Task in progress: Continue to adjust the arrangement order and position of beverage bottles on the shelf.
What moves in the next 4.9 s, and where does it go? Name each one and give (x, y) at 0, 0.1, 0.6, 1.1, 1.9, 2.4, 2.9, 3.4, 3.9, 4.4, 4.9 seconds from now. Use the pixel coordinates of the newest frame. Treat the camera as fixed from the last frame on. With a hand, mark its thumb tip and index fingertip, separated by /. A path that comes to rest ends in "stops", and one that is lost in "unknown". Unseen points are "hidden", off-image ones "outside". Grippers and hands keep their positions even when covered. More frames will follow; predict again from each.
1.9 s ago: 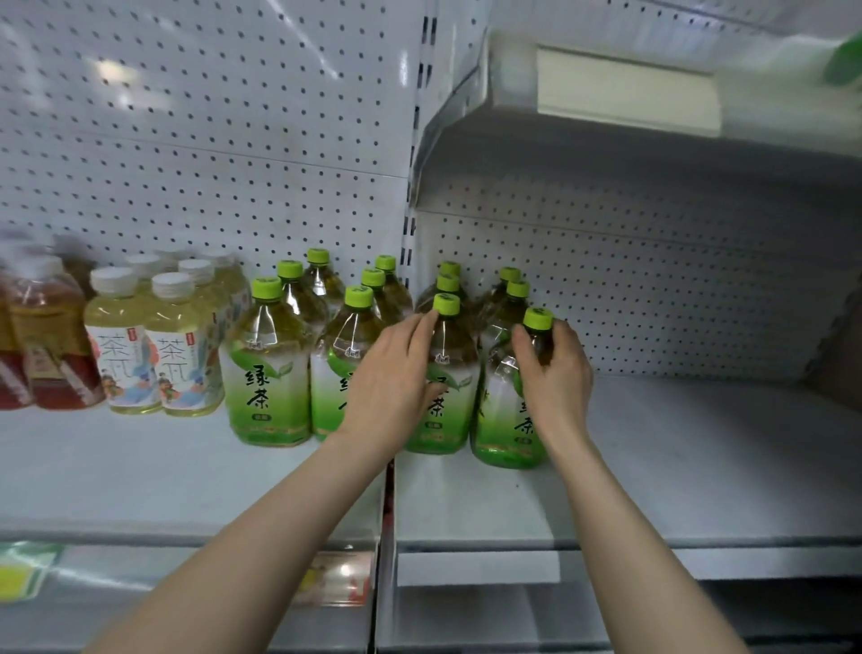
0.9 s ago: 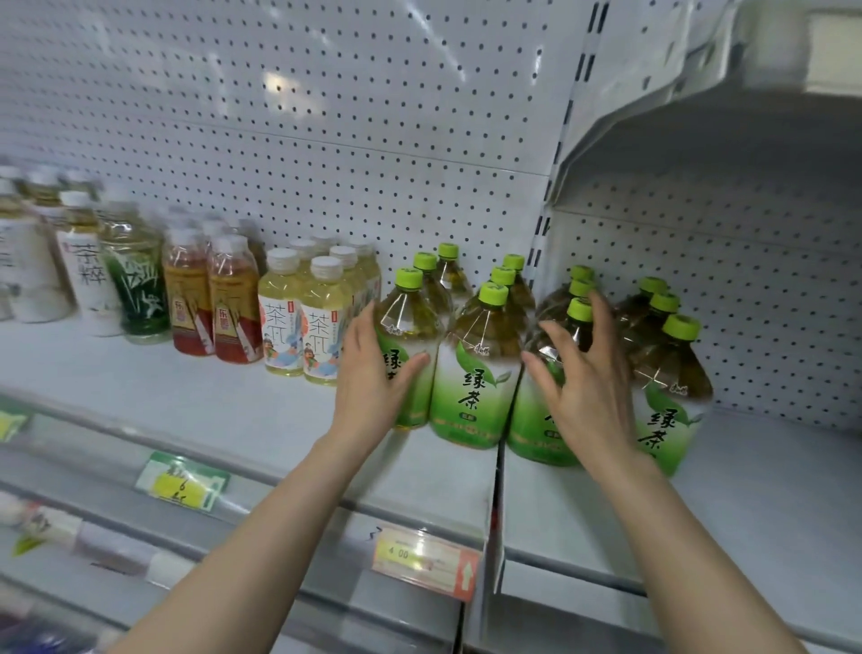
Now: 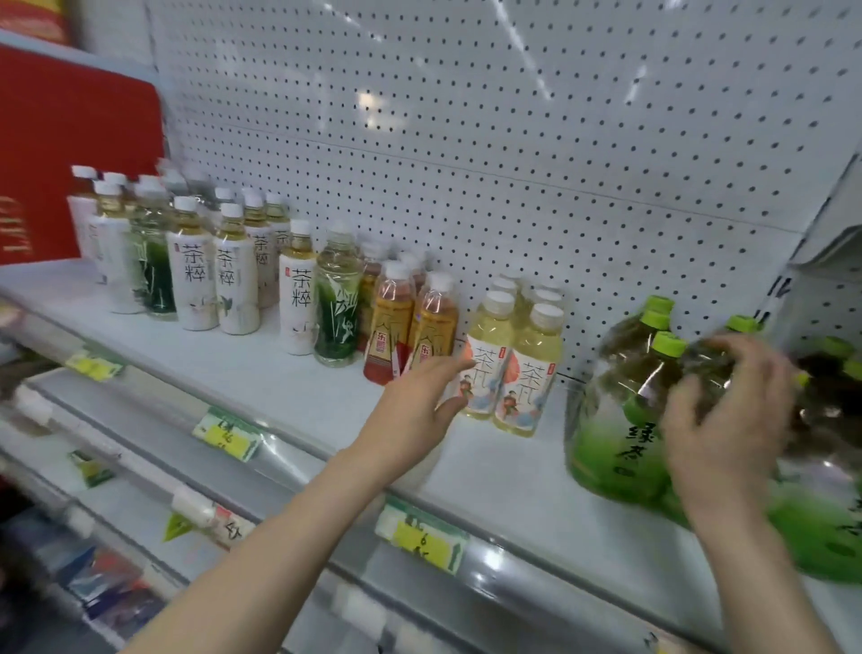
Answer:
green sports drink bottle with white nozzle cap: (337, 299) (337, 299) (337, 299) (326, 305) (230, 268) (230, 268) (230, 268) (230, 268) (230, 268) (228, 270) (232, 278)
white-label tea bottle: (298, 290) (298, 290) (298, 290) (291, 288) (184, 280) stops
amber energy drink bottle with red base: (389, 324) (389, 324) (389, 324) (389, 324) (389, 324) (391, 325) (346, 311) (345, 310) (345, 306) stops
amber energy drink bottle with red base: (432, 328) (432, 328) (432, 328) (432, 328) (432, 328) (424, 335) (378, 319) stops
left hand: (463, 398)/(472, 359) (393, 369)/(405, 335) (278, 293)/(263, 253) (299, 283)/(294, 247) (190, 276)/(170, 217) (392, 315)/(389, 264) (345, 300)/(340, 252) (340, 301)/(342, 255) (336, 302)/(337, 253) (193, 282)/(169, 240) (195, 280)/(185, 251)
right hand: (696, 382)/(714, 349) (565, 344)/(574, 309) (313, 236)/(352, 221) (317, 240)/(352, 227) (233, 213)/(277, 197) (410, 297)/(445, 268) (362, 281)/(395, 257) (355, 282)/(395, 262) (360, 285)/(396, 263) (201, 246)/(254, 225) (214, 251)/(258, 233)

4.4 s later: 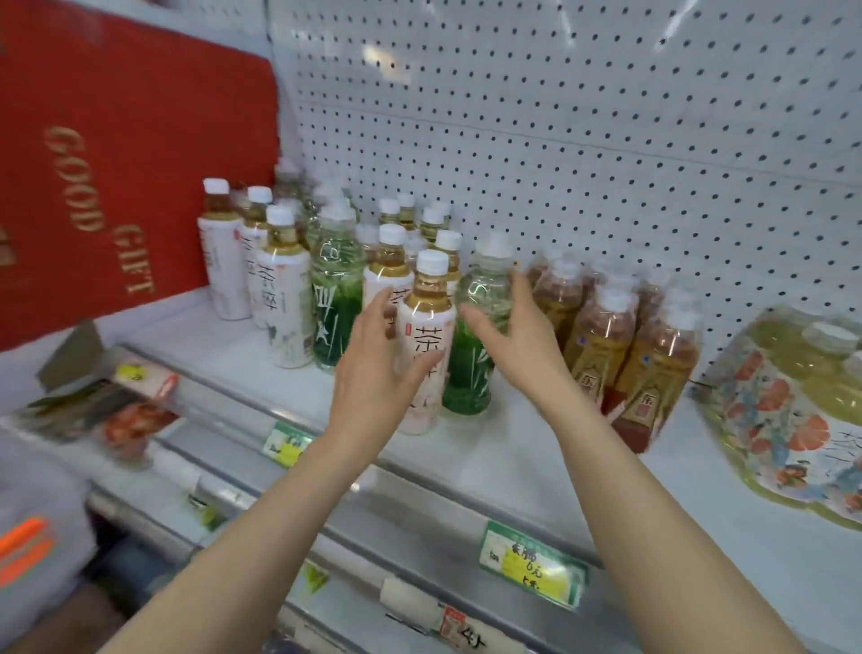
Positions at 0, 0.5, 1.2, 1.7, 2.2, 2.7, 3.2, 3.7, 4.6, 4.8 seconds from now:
green sports drink bottle with white nozzle cap: (478, 330) (491, 343) (414, 357) (236, 286) (175, 251) (193, 248) stops
green sports drink bottle with white nozzle cap: (337, 287) (337, 287) (335, 297) (192, 252) (144, 259) stops
white-label tea bottle: (426, 344) (417, 340) (388, 328) stops
white-label tea bottle with leaf print: (285, 290) (285, 290) (285, 290) (285, 290) (285, 290) (267, 289) (307, 311) (307, 323) (263, 288) (249, 268)
white-label tea bottle: (257, 256) (257, 256) (257, 256) (257, 256) (257, 256) (257, 256) (273, 269) (290, 283) (236, 298) (224, 295)
left hand: (442, 351)/(396, 291) (433, 345)/(399, 300) (353, 253)/(333, 208) (130, 155)/(151, 130) (124, 202)/(110, 168) (137, 202)/(113, 164) (251, 230)/(265, 161) (299, 223)/(302, 189) (236, 242)/(242, 223) (226, 237)/(228, 222)
right hand: (454, 303)/(494, 263) (472, 310)/(506, 275) (392, 281)/(485, 247) (217, 206)/(310, 174) (153, 223)/(210, 195) (228, 207)/(266, 181) (271, 277)/(315, 252) (281, 292)/(331, 266) (271, 267)/(313, 246) (264, 246)/(296, 246)

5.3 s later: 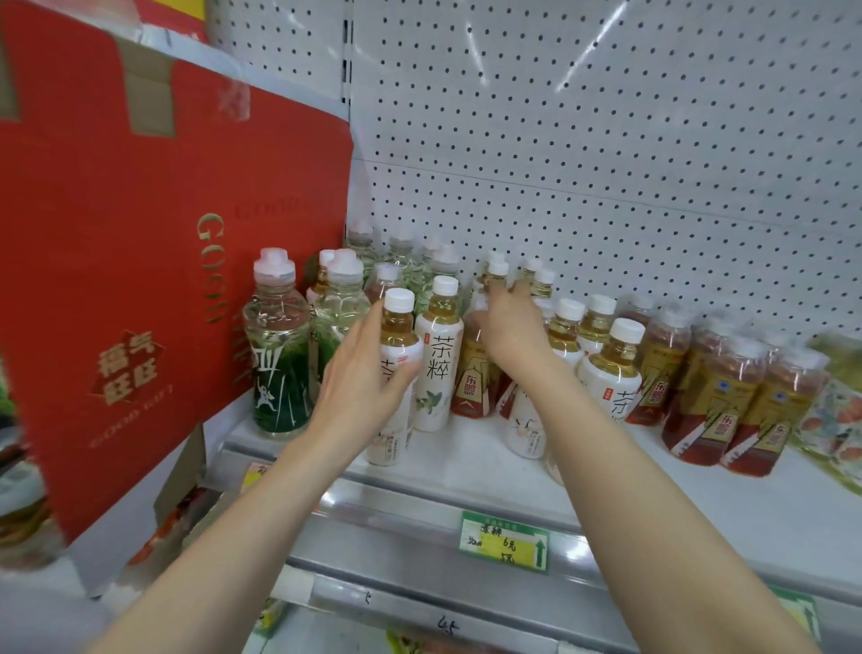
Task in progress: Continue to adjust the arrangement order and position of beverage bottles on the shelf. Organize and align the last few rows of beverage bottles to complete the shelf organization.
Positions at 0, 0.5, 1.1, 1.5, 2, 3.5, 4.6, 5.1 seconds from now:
white-label tea bottle: (605, 391) (585, 408) (511, 367) (506, 365) (506, 365) (506, 365) (506, 365) (492, 371)
white-label tea bottle: (545, 378) (547, 384) (474, 302) stops
white-label tea bottle with leaf print: (594, 333) (594, 333) (594, 333) (594, 333) (594, 333) (594, 333) (594, 333) (578, 368)
amber energy drink bottle with red base: (474, 361) (498, 412) (516, 424) (520, 419) (508, 422) (842, 446) hidden hidden
amber energy drink bottle with red base: (536, 327) (536, 327) (536, 327) (529, 373) (535, 390) (802, 457) (815, 443) (817, 443)
left hand: (422, 356)/(392, 295) (522, 398)/(481, 319) (503, 401)/(467, 335) (503, 400)/(462, 332) (503, 402)/(466, 336) (827, 457)/(775, 379) (675, 382)/(697, 340) (507, 337)/(485, 277)
right hand: (482, 319)/(493, 295) (567, 328)/(596, 300) (501, 350)/(522, 318) (543, 322)/(548, 286) (548, 341)/(553, 310) (803, 406)/(815, 382) (824, 370)/(845, 343) (568, 321)/(567, 291)

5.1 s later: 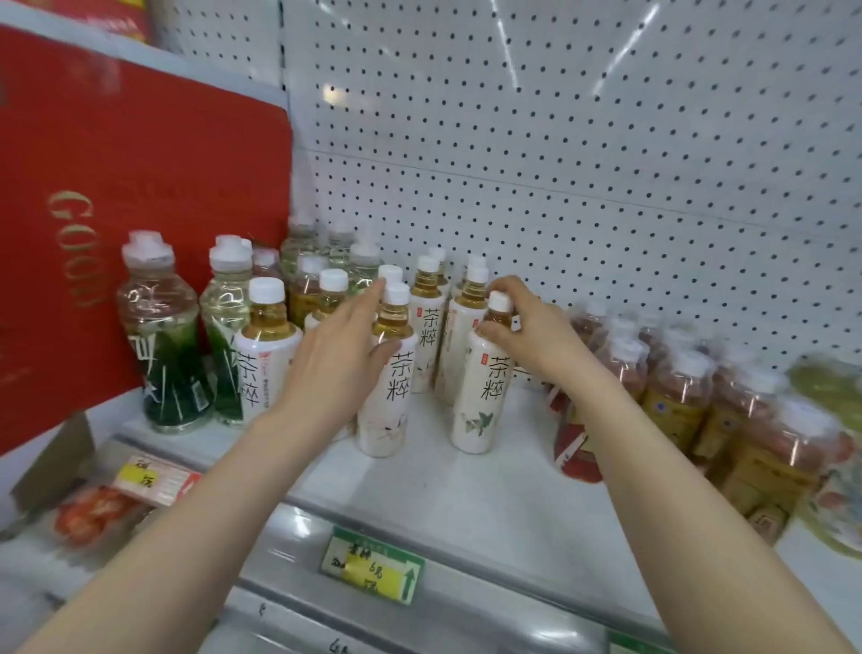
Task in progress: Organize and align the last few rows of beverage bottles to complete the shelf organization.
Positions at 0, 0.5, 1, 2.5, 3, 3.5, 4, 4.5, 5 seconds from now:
white-label tea bottle: (387, 375) (385, 372) (452, 396) (440, 388) (389, 358) stops
white-label tea bottle with leaf print: (327, 317) (327, 317) (327, 317) (402, 374) (394, 373) (395, 359) stops
white-label tea bottle: (265, 357) (265, 357) (265, 357) (265, 357) (271, 382) (279, 385) (445, 432) (440, 412) (440, 412)
white-label tea bottle: (389, 279) (389, 279) (384, 354) hidden hidden hidden hidden hidden hidden
white-label tea bottle with leaf print: (482, 378) (443, 359) (447, 338) hidden hidden hidden hidden hidden hidden
left hand: (397, 338)/(376, 271) (395, 358)/(376, 282) (363, 313)/(385, 246) (430, 313)/(431, 274) (280, 320)/(275, 268) (301, 350)/(294, 316) (475, 401)/(454, 339) (243, 307)/(240, 259) (171, 306)/(122, 245)
right hand: (480, 325)/(486, 292) (418, 276)/(435, 247) (456, 325)/(471, 310) (456, 320)/(475, 293) (396, 290)/(439, 281) (452, 296)/(467, 276) (458, 339)/(470, 325) (450, 300)/(466, 277) (193, 287)/(245, 255)

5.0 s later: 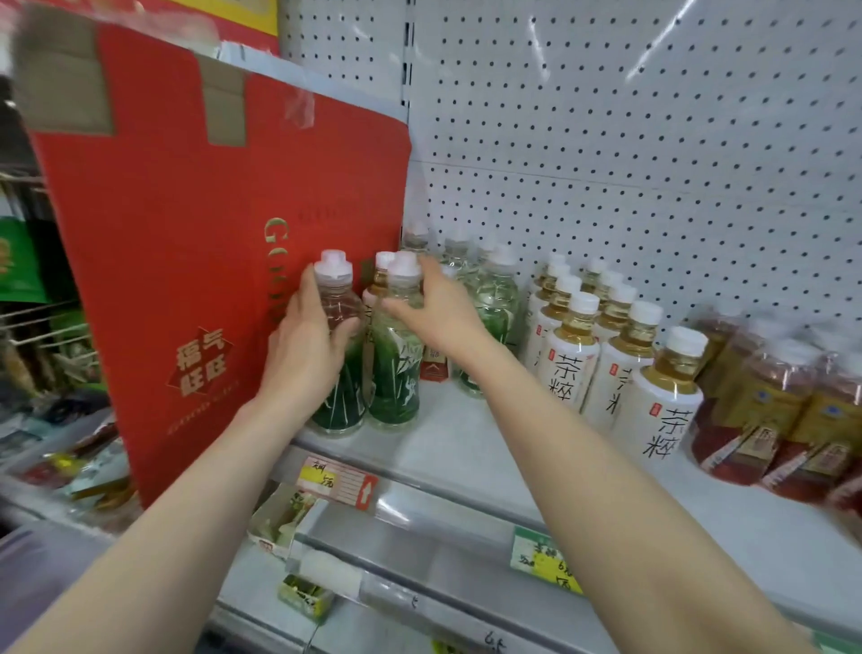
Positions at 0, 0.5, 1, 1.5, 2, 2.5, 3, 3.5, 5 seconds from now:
green sports drink bottle with white nozzle cap: (397, 344) (459, 352) (471, 339) stops
white-label tea bottle: (663, 407) (663, 407) (663, 407) (663, 407) (627, 427) (607, 420) (597, 414) (603, 417) (614, 404)
white-label tea bottle: (379, 286) (379, 286) (380, 366) (546, 421) (566, 422) (548, 411) (537, 400) (547, 401) (550, 385)
left hand: (353, 320)/(308, 264) (356, 317)/(307, 262) (353, 325)/(307, 271) (546, 428)/(530, 375) (566, 430)/(534, 367) (549, 418)/(526, 359) (548, 418)/(522, 365) (559, 419)/(543, 361) (360, 340)/(351, 285)
right hand: (375, 301)/(407, 269) (444, 265)/(458, 215) (402, 292)/(408, 270) (593, 310)/(608, 278) (625, 363)/(645, 349) (615, 363)/(614, 353) (598, 358)/(617, 355) (620, 332)/(622, 333) (442, 260)/(433, 234)

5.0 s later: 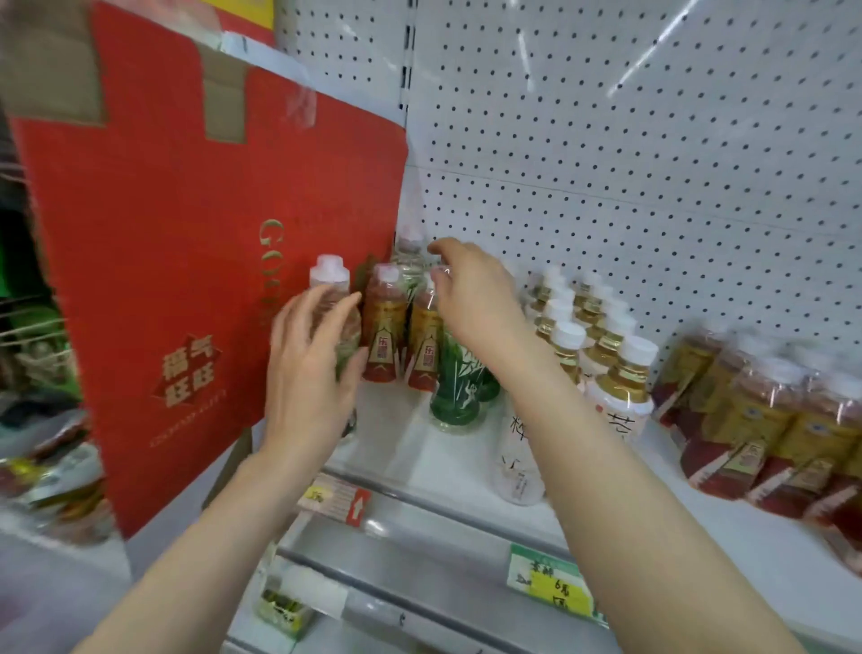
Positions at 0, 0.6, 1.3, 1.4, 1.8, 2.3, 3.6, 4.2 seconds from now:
green sports drink bottle with white nozzle cap: (334, 347) (330, 348) (341, 322) (341, 322) (341, 322) (341, 322) hidden hidden
amber energy drink bottle with red base: (384, 325) (384, 358) (447, 408) (446, 408) (452, 408) (451, 402) (850, 493) (849, 490)
amber energy drink bottle with red base: (426, 337) (426, 337) (428, 337) (428, 335) (413, 363) (400, 382) (812, 487) (766, 465)
left hand: (357, 350)/(350, 293) (339, 358)/(297, 292) (425, 297)/(435, 259) (435, 300)/(435, 268) (424, 336)/(418, 290) (417, 374)/(390, 313) (856, 472)/(826, 399) (796, 507)/(752, 425)
right hand: (444, 270)/(434, 243) (388, 304)/(401, 296) (454, 347)/(470, 313) (454, 345)/(470, 312) (432, 380)/(486, 321) (432, 376)/(470, 352) outside outside

